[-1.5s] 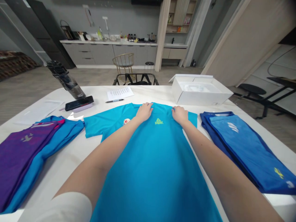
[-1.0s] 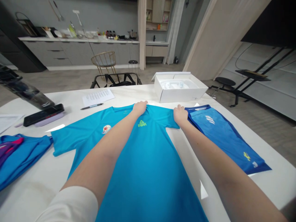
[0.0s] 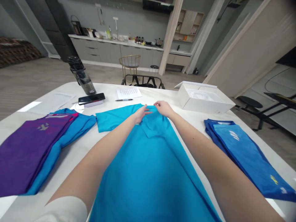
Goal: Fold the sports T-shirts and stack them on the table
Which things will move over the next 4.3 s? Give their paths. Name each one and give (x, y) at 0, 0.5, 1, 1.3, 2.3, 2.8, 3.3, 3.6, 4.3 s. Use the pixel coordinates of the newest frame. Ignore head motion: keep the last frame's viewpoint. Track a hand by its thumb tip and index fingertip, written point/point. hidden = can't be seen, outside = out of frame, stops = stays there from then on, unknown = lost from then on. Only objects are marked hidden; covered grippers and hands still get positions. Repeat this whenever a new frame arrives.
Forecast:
turquoise T-shirt with white print: (150, 160) (147, 158) (142, 154) (141, 155) (139, 162) (140, 159) (140, 162) (139, 158) (141, 156)
left hand: (151, 105)/(153, 111) (147, 115)/(147, 116) (137, 106)/(136, 107) (136, 113)/(137, 107) (164, 162)/(166, 158) (174, 177)/(174, 174) (154, 184)/(156, 181) (152, 209)/(153, 198) (162, 218)/(163, 195)
right hand: (156, 106)/(154, 106) (161, 110)/(161, 110) (160, 104)/(160, 104) (157, 108)/(158, 105) (174, 182)/(173, 176) (195, 215)/(197, 214) outside outside (164, 218)/(170, 219)

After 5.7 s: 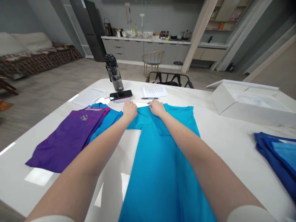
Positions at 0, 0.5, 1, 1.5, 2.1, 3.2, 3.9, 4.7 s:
turquoise T-shirt with white print: (167, 157) (166, 156) (170, 163) (168, 162) (170, 162) (173, 162) (179, 177) (189, 193)
left hand: (135, 108)/(134, 108) (145, 105)/(144, 104) (178, 110)/(178, 108) (169, 111)/(169, 111) (167, 106)/(164, 107) (169, 119)/(169, 114) (166, 165)/(163, 160) outside/(153, 214)
right hand: (150, 106)/(148, 104) (157, 102)/(156, 103) (190, 113)/(189, 117) (187, 125)/(188, 124) (192, 119)/(191, 120) (190, 117)/(191, 113) (176, 165)/(173, 159) (182, 182)/(178, 173)

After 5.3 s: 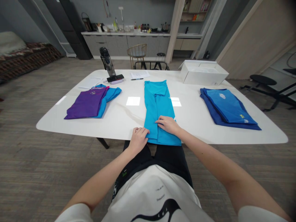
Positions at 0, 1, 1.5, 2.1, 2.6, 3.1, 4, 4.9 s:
left hand: (145, 135)/(150, 133) (148, 138)/(154, 137) (142, 139)/(146, 141) (146, 126)/(143, 129) (144, 124)/(144, 126) (155, 102)/(153, 102) (161, 92)/(161, 93) (148, 81)/(148, 82)
right hand: (158, 124)/(155, 123) (165, 134)/(161, 134) (163, 140)/(160, 139) (156, 123)/(160, 125) (158, 124)/(163, 127) (161, 98)/(162, 100) (166, 85)/(165, 85) (167, 83)/(167, 83)

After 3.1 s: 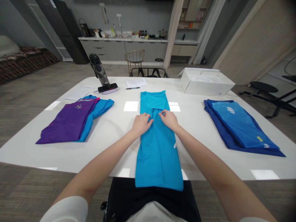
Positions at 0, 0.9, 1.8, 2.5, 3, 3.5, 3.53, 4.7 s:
turquoise T-shirt with white print: (157, 133) (158, 131) (157, 129) (157, 127) (156, 128) (156, 129) (157, 129) (157, 118)
left hand: (152, 120)/(151, 118) (159, 106)/(160, 106) (145, 91)/(145, 92) (155, 104)/(156, 100) (154, 126)/(156, 118) (143, 148)/(151, 148) (141, 149)/(150, 149) (146, 114)/(145, 115)
right hand: (159, 114)/(161, 115) (165, 97)/(164, 97) (166, 94)/(166, 94) (156, 104)/(155, 100) (159, 121)/(158, 114) (172, 150)/(166, 146) (175, 150)/(167, 148) (170, 117)/(170, 118)

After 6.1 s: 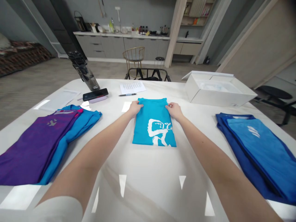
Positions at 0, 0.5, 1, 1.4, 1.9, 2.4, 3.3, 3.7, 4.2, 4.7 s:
turquoise T-shirt with white print: (154, 121) (155, 119) (155, 119) (154, 119) (154, 119) (154, 119) (154, 123) (154, 126) (154, 154) (155, 151)
left hand: (145, 102)/(144, 102) (151, 103)/(154, 98) (153, 105)/(149, 100) (153, 114)/(154, 109) (150, 122)/(153, 118) (154, 132)/(151, 121) (130, 145)/(138, 140) (129, 147)/(136, 145) (124, 191)/(131, 188) (135, 141)/(134, 133)
right hand: (167, 105)/(168, 106) (160, 102)/(159, 98) (160, 104)/(165, 99) (155, 114)/(154, 108) (159, 120)/(160, 113) (158, 131)/(161, 122) (175, 147)/(171, 142) (175, 148)/(172, 147) (186, 191)/(182, 193) (172, 140)/(174, 132)

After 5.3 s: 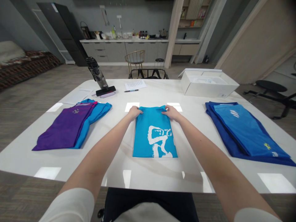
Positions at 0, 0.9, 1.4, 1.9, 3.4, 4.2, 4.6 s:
turquoise T-shirt with white print: (154, 131) outside (288, 158) (249, 127) (255, 130) hidden hidden
left hand: (143, 113)/(141, 112) (295, 102)/(274, 94) (249, 124)/(246, 122) (225, 108)/(221, 102) (214, 138)/(214, 132) (79, 123)/(80, 120) (70, 119)/(75, 120)
right hand: (162, 113)/(163, 111) outside outside (263, 105)/(265, 98) (229, 132)/(226, 126) (95, 121)/(94, 120) (89, 119)/(89, 119)

